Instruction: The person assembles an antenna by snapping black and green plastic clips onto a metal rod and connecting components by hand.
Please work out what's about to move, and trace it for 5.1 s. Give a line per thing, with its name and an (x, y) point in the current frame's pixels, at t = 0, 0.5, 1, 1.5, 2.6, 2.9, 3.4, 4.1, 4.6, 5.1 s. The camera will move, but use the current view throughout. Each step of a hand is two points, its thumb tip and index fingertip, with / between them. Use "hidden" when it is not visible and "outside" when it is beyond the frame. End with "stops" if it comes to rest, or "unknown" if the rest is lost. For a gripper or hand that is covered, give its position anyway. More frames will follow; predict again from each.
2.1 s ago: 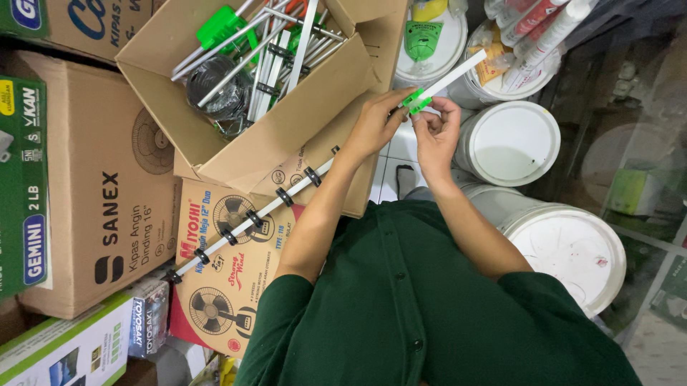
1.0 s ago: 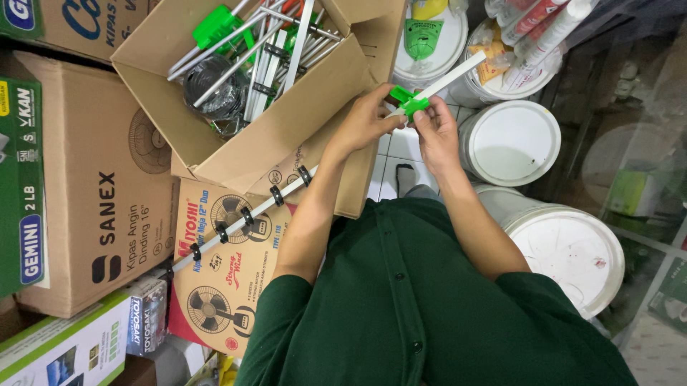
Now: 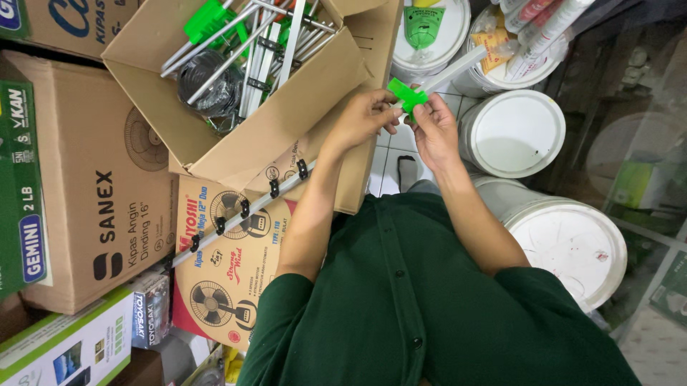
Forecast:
left hand: (399, 113)/(400, 104) (399, 112)/(398, 102) (401, 112)/(400, 101) (403, 113)/(401, 97) (406, 115)/(399, 101) (408, 114)/(401, 101) (405, 113)/(401, 95) (404, 95)/(404, 94) (403, 95)/(404, 88) (408, 104)/(408, 91)
right hand: (419, 107)/(416, 89) (419, 106)/(417, 93) (421, 106)/(416, 83) (425, 105)/(417, 84) (428, 103)/(417, 86) (430, 104)/(420, 87) (427, 103)/(419, 84) (438, 97)/(421, 99) (429, 98)/(422, 91) (428, 100)/(420, 99)

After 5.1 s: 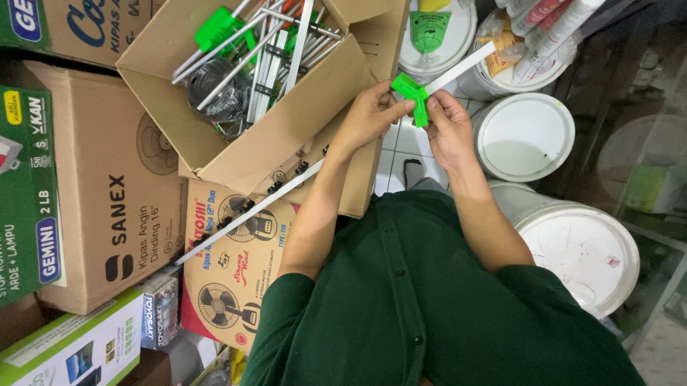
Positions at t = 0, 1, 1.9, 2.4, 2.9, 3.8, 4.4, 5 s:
long metal rod with black clips: (321, 164) (323, 165) (324, 165) (323, 167) (327, 163) (333, 159) stops
left hand: (411, 104)/(411, 91) (413, 112)/(415, 100) (409, 115)/(410, 105) (408, 113)/(407, 102) (409, 119)/(401, 102) (405, 120)/(396, 107) (409, 120)/(403, 100) (405, 112)/(407, 97)
right hand: (432, 100)/(423, 98) (427, 103)/(427, 85) (418, 110)/(414, 98) (415, 111)/(416, 85) (437, 99)/(431, 82) (425, 104)/(415, 90) (417, 116)/(427, 83) (413, 117)/(420, 99)

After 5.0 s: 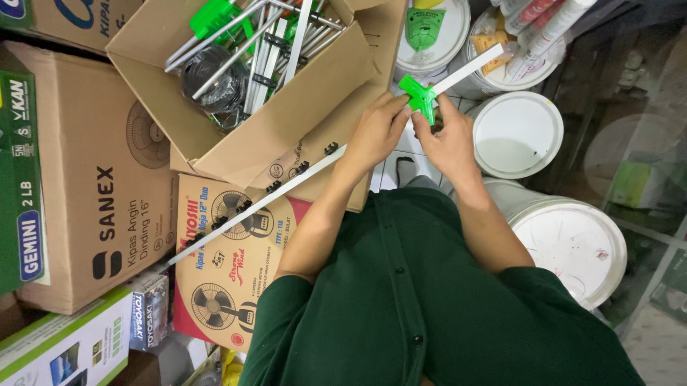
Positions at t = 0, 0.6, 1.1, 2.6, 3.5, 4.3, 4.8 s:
left hand: (409, 110)/(411, 95) (409, 112)/(410, 99) (410, 114)/(409, 97) (414, 117)/(405, 102) (410, 112)/(399, 101) (412, 116)/(403, 105) (417, 120)/(408, 110)
right hand: (416, 115)/(424, 97) (417, 115)/(431, 117) (415, 115)/(427, 113) (424, 102)/(418, 96) (465, 95)/(451, 93) (436, 102)/(422, 106) (426, 102)/(423, 101)

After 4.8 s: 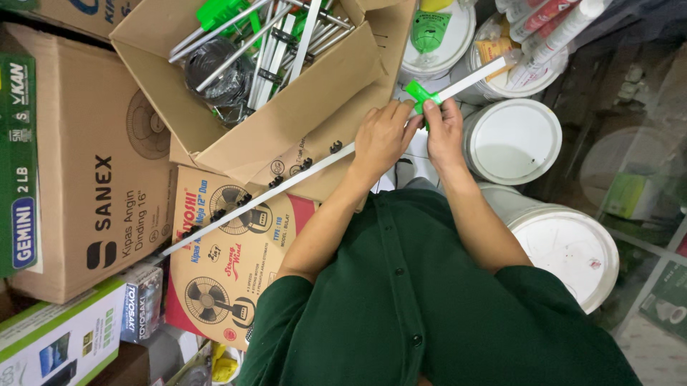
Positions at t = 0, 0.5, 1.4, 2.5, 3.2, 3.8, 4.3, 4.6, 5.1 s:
long metal rod with black clips: (335, 157) (334, 154) (330, 148) (323, 158) (319, 160) stops
green plastic clip: (423, 98) (421, 92) (425, 70) (443, 61) (428, 79) hidden hidden hidden hidden
left hand: (420, 118)/(412, 108) (418, 115)/(411, 99) (409, 117)/(410, 91) (348, 147)/(354, 118) (344, 146)/(352, 122) (344, 146)/(351, 123) (346, 144)/(352, 123) stops
right hand: (429, 102)/(425, 101) (421, 103)/(419, 100) (418, 99)/(406, 81) (357, 60)/(348, 48) (331, 15)/(314, 4) (325, 20)/(315, 12) (325, 23)/(302, 23) (329, 30)/(315, 30) (318, 21)/(309, 7)

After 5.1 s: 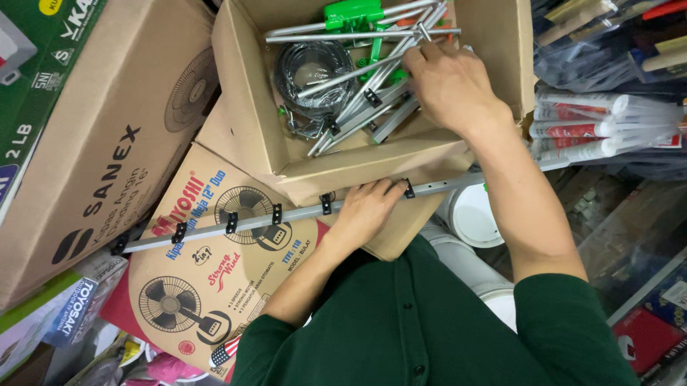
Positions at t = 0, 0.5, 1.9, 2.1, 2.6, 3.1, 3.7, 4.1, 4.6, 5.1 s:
long metal rod with black clips: (343, 205) (346, 205) (340, 201) (347, 200) (361, 205) (361, 205) (361, 205) (378, 244) (413, 239) (354, 221)
green plastic clip: hidden hidden (496, 178) (491, 179) (486, 191) (474, 175) (480, 175) (504, 199) (507, 224) (461, 252)
short metal bar with black clips: (370, 110) (375, 112) (669, 159) (655, 199) (546, 186) (577, 153) (574, 159) (575, 172) (481, 193) (454, 209)
short metal bar with black clips: (406, 110) (407, 115) (677, 175) (659, 205) (547, 188) (577, 157) (578, 158) (572, 175) (483, 192) (450, 215)
left hand: (388, 203)/(402, 186) (388, 203)/(404, 187) (392, 202)/(397, 176) (386, 207)/(389, 183) (384, 221)/(384, 202) (415, 212)/(433, 207) (439, 177)/(453, 190) (468, 204)/(476, 218) (472, 218)/(476, 206) (433, 231)/(436, 228)
right hand: (416, 83)/(414, 67) (422, 96)/(413, 83) (572, 163)/(595, 153) (588, 200)/(601, 195) (512, 182)/(516, 176) (534, 160)/(540, 151) (533, 161)/(538, 155) (536, 177)/(540, 170) (472, 187)/(467, 178) (436, 213)/(432, 206)

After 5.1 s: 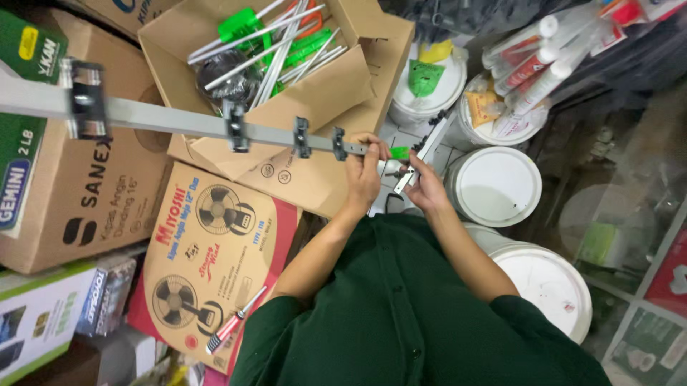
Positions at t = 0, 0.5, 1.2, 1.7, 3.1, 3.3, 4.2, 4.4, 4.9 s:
long metal rod with black clips: (288, 138) (327, 150) (343, 161) (345, 226) (240, 243) stops
green plastic clip: (399, 153) (381, 234) (396, 277) (386, 299) (324, 264) stops
short metal bar with black clips: (424, 145) (405, 215) (415, 285) (438, 292) (450, 224) (434, 203) (395, 203) (343, 229) (261, 185)
short metal bar with black clips: (424, 153) (408, 220) (422, 291) (443, 298) (467, 222) (451, 198) (420, 208) (385, 231) (432, 208)
left hand: (375, 145)/(376, 141) (380, 214)/(384, 211) (396, 231)/(400, 233) (377, 221)/(390, 215) (345, 235)/(351, 216) (351, 236)/(343, 208) (363, 303)/(343, 258) (323, 291)/(325, 247) (295, 240)/(250, 204)
right hand: (413, 157)/(409, 152) (387, 216)/(383, 208) (410, 272)/(406, 272) (413, 312)/(415, 303) (417, 251)/(423, 242) (411, 232)/(413, 222) (388, 236)/(379, 213) (358, 279)/(345, 243) (402, 224)/(387, 197)

